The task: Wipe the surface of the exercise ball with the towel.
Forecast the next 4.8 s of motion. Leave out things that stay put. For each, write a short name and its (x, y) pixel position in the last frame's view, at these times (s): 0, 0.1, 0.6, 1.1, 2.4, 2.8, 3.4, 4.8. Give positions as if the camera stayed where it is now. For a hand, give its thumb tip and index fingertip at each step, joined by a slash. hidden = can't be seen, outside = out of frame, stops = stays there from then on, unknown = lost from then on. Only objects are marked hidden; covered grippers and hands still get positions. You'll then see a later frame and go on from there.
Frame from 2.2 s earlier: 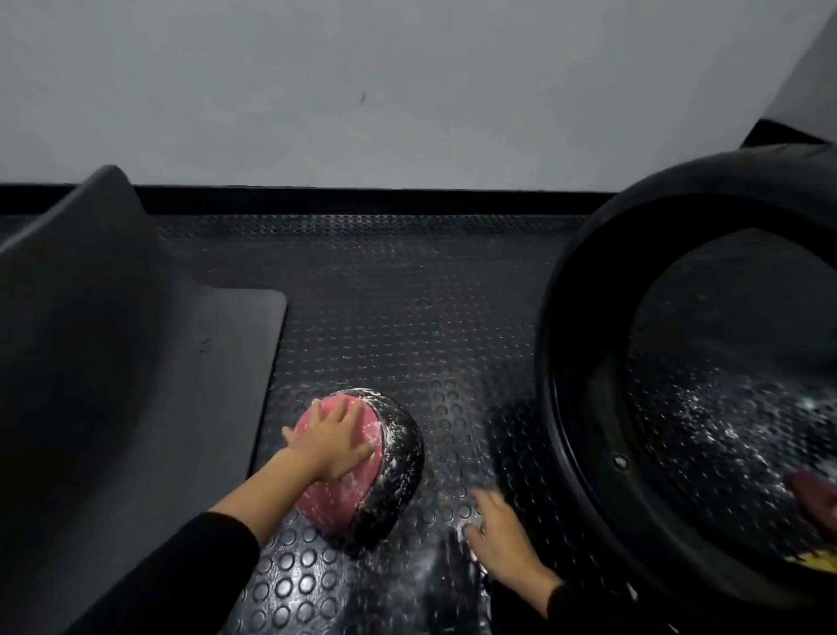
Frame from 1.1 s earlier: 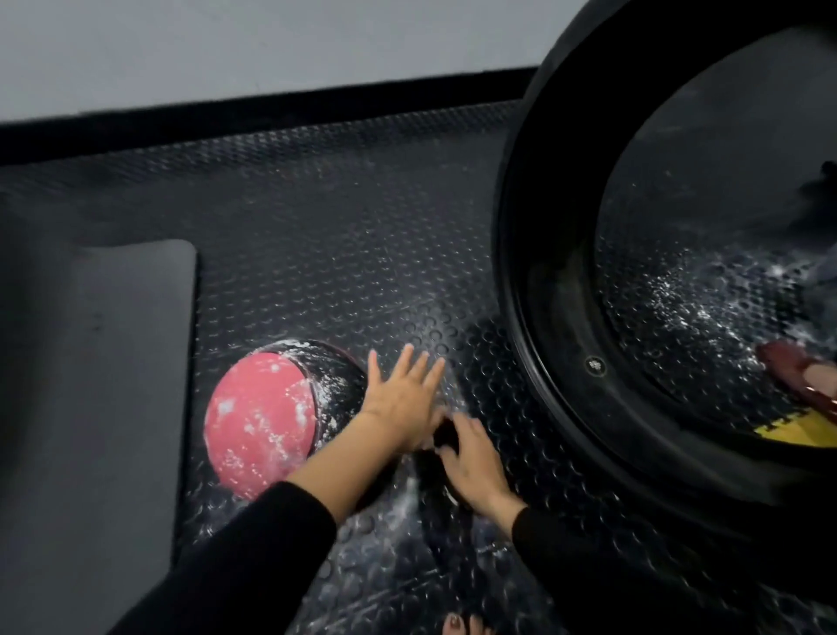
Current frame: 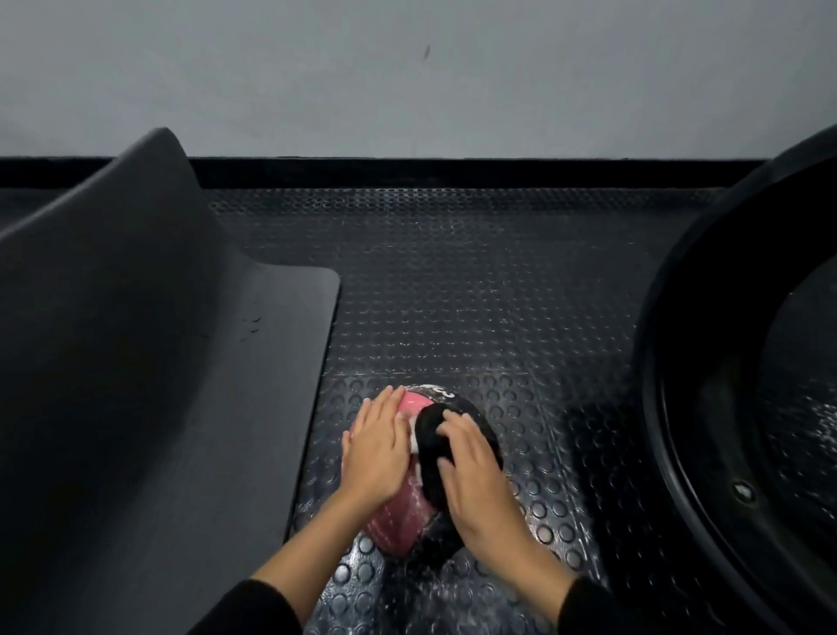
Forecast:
pink and black exercise ball: (424, 471) (421, 473) (422, 473) (413, 478) (406, 484) (411, 488) (408, 478) (420, 499)
small black towel with grey trim: (434, 448) (430, 409) (414, 420) (414, 419) (394, 439) (418, 408) (390, 432) (410, 460)
left hand: (400, 408)/(400, 383) (401, 411)/(403, 385) (396, 411)/(398, 385) (376, 418)/(389, 394) (365, 419)/(372, 396) (389, 411)/(393, 390) (376, 424)/(393, 395) (390, 429)/(400, 404)
right hand: (441, 455)/(429, 426) (438, 400)/(428, 383) (418, 411)/(413, 394) (425, 406)/(414, 399) (405, 450)/(393, 422) (421, 402)/(420, 398) (396, 444)/(387, 415) (415, 475)/(412, 440)

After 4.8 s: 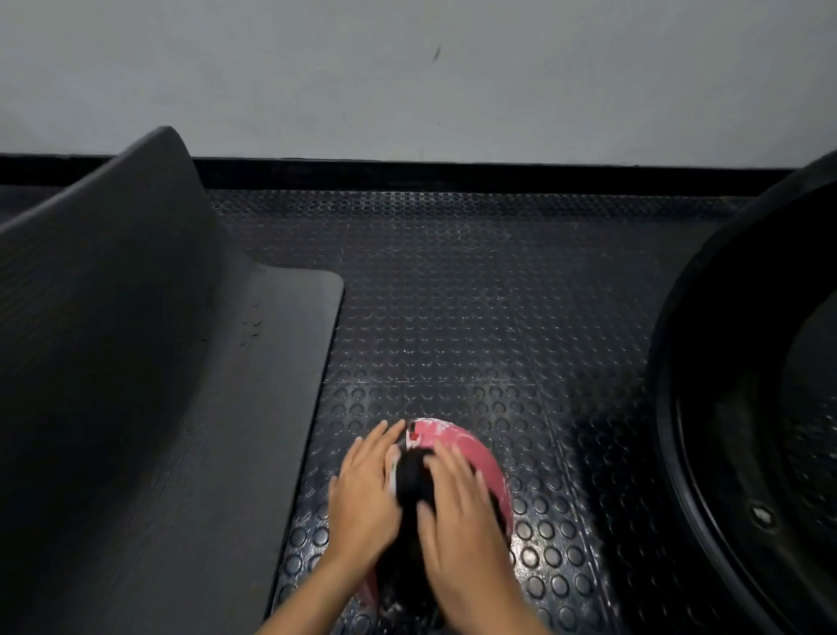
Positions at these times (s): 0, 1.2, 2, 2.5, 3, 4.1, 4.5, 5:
pink and black exercise ball: (422, 520) (421, 516) (409, 508) (404, 511) (402, 505) (425, 536) stops
small black towel with grey trim: (413, 482) (415, 446) (423, 458) (414, 489) (445, 434) (428, 492) (436, 446) (419, 468)
left hand: (392, 446)/(403, 418) (385, 434)/(403, 417) (398, 428)/(404, 404) (385, 435)/(398, 414) (382, 431)/(389, 409) (393, 458)/(390, 436) (397, 452)/(397, 433) (394, 455)/(396, 432)
right hand: (418, 498)/(416, 458) (429, 445)/(422, 432) (434, 463)/(426, 436) (423, 502)/(422, 457) (454, 429)/(442, 427) (435, 477)/(425, 454) (445, 433)/(440, 435) (431, 460)/(425, 447)

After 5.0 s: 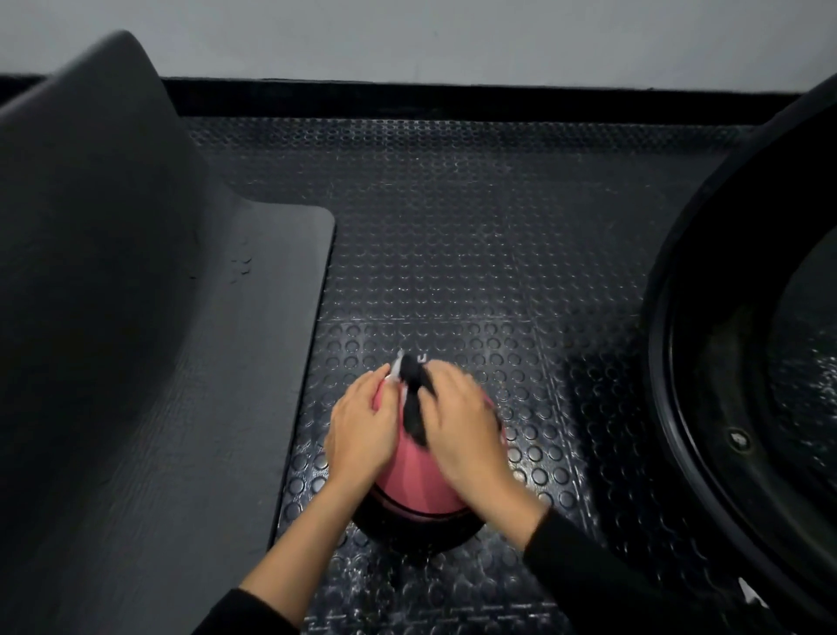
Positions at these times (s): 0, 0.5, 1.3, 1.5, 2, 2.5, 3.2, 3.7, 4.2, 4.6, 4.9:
pink and black exercise ball: (418, 458) (418, 459) (419, 453) (415, 458) (407, 448) (404, 445) (406, 447) (399, 447) stops
small black towel with grey trim: (415, 394) (394, 424) (435, 372) (423, 399) (440, 367) (427, 395) (441, 377) (419, 412) (425, 386) (445, 386) (414, 417)
left hand: (389, 382)/(392, 363) (388, 381)/(389, 367) (408, 385)/(411, 352) (397, 384)/(404, 356) (380, 372)/(389, 351) (380, 365)/(387, 346) (394, 375)/(395, 346) (382, 370)/(389, 347) (378, 369)/(389, 348) (371, 377)/(383, 355) (374, 379)/(386, 356)
right hand: (426, 387)/(420, 375) (403, 436)/(395, 401) (449, 368)/(440, 357) (437, 390)/(425, 372) (452, 359)/(440, 362) (439, 390)/(435, 364) (456, 372)/(448, 360) (429, 418)/(427, 378) (439, 380)/(431, 363) (456, 385)/(444, 379) (422, 422)/(423, 383)

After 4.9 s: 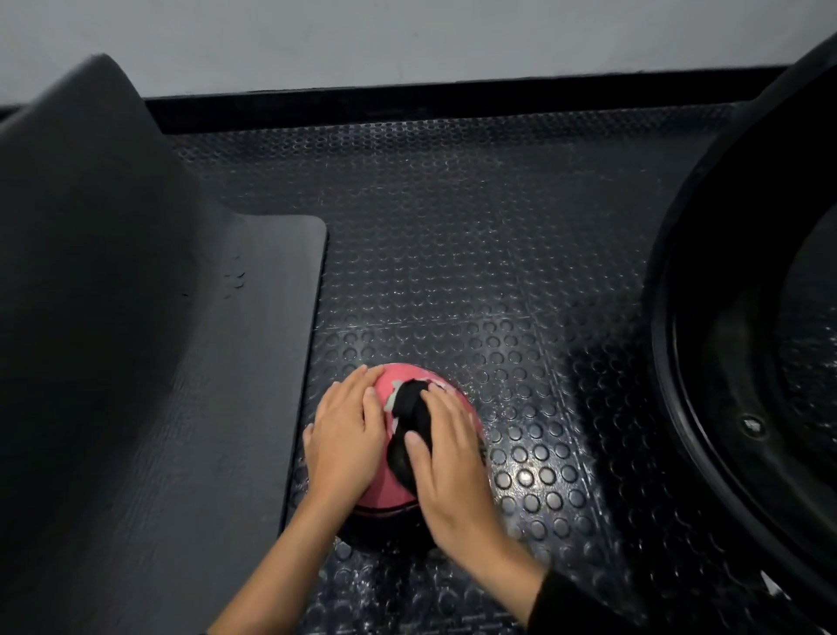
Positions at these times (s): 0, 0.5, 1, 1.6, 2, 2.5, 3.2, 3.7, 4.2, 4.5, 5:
pink and black exercise ball: (396, 458) (394, 475) (411, 469) (423, 474) (422, 469) (420, 473) (423, 473) (413, 473) (398, 480) (394, 477) (390, 476)
small black towel with grey trim: (408, 426) (404, 412) (459, 381) (442, 425) (406, 439) (411, 407) (427, 399) (419, 424) (392, 432) (407, 386) (406, 436)
left hand: (366, 388)/(379, 363) (369, 416)/(382, 382) (338, 410)/(376, 422) (390, 401)/(385, 372) (386, 407)/(388, 369) (384, 392)/(394, 370) (394, 389)/(395, 365) (388, 382)/(397, 367) (373, 413)/(374, 376) (364, 398)/(371, 375) (358, 392)/(373, 374)
right hand: (416, 430)/(416, 389) (413, 397)/(403, 383) (458, 373)/(442, 380) (445, 417)/(440, 382) (411, 441)/(403, 396) (423, 397)/(410, 373) (442, 395)/(428, 370) (433, 421)/(420, 391) (407, 437)/(398, 401) (421, 385)/(412, 375) (420, 427)/(410, 396)

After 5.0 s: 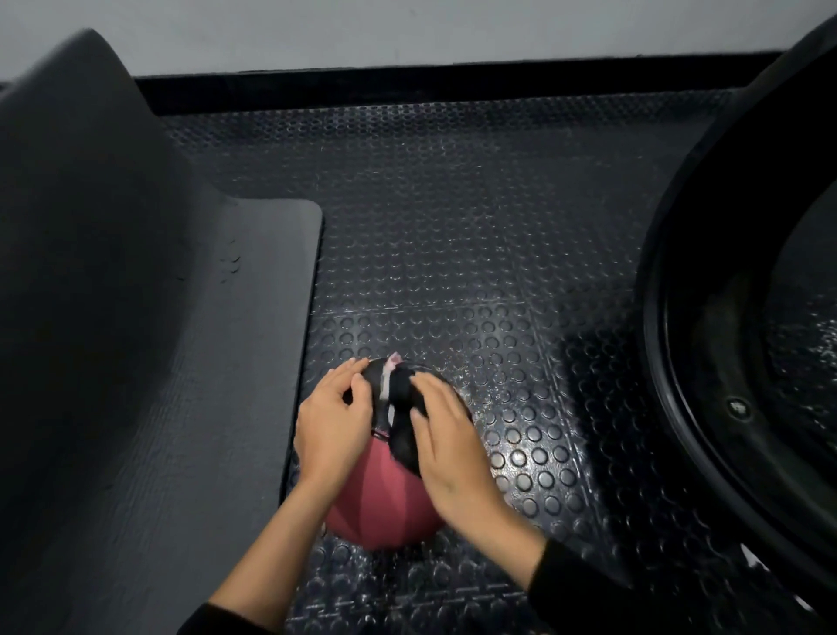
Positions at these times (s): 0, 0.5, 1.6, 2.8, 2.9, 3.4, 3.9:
small black towel with grey trim: (403, 415) (403, 415) (393, 361) (425, 391) (391, 437) (401, 403) (403, 353)
left hand: (355, 373)/(370, 356) (374, 376)/(373, 351) (345, 379)/(359, 360) (342, 373)/(357, 354) (342, 375)/(358, 356) (379, 386)/(383, 362) (384, 386)/(382, 361)
right hand: (416, 407)/(406, 377) (414, 408)/(402, 375) (407, 356)/(397, 352) (437, 386)/(426, 379) (408, 438)/(407, 394) (410, 390)/(398, 370) (419, 347)/(411, 356)

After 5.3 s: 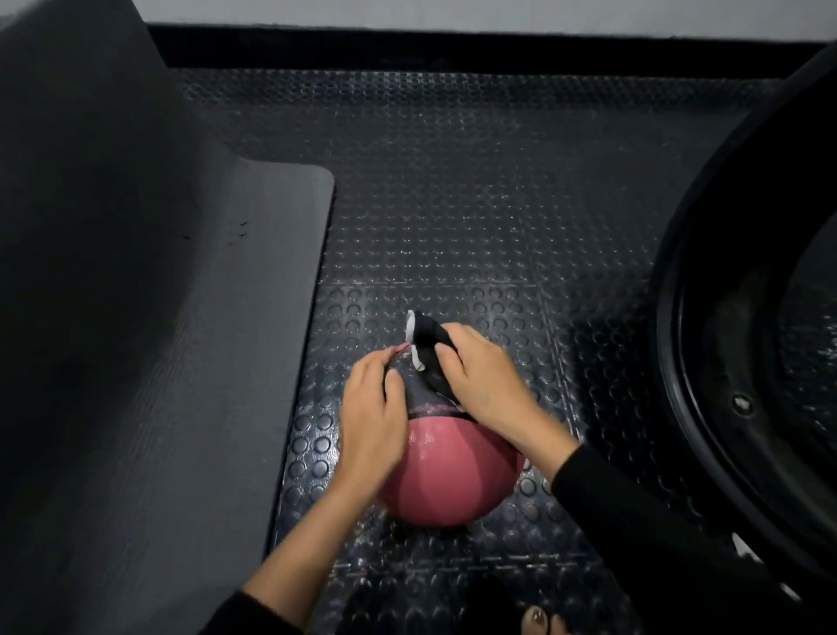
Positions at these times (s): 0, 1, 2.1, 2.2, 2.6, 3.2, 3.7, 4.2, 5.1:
pink and black exercise ball: (439, 435) (455, 446) (448, 417) (445, 416) (440, 417) (452, 415) (452, 423) (442, 424) (420, 447)
small black towel with grey trim: (430, 351) (510, 365) (450, 348) (437, 373) (430, 373) (458, 330) (451, 345) (412, 379) (432, 397)
left hand: (389, 365)/(398, 339) (415, 374)/(389, 360) (427, 356)/(423, 320) (417, 363)/(415, 321) (405, 359)/(409, 323) (425, 354)/(431, 324) (432, 364)/(437, 332) (397, 376)/(415, 336) (409, 379)/(422, 340)
right hand: (439, 342)/(434, 343) (513, 357)/(493, 354) (463, 344)/(452, 324) (451, 386)/(438, 350) (447, 383)/(433, 352) (476, 316)/(466, 316) (470, 335)/(459, 331) (427, 386)/(409, 363) (449, 403)/(431, 372)

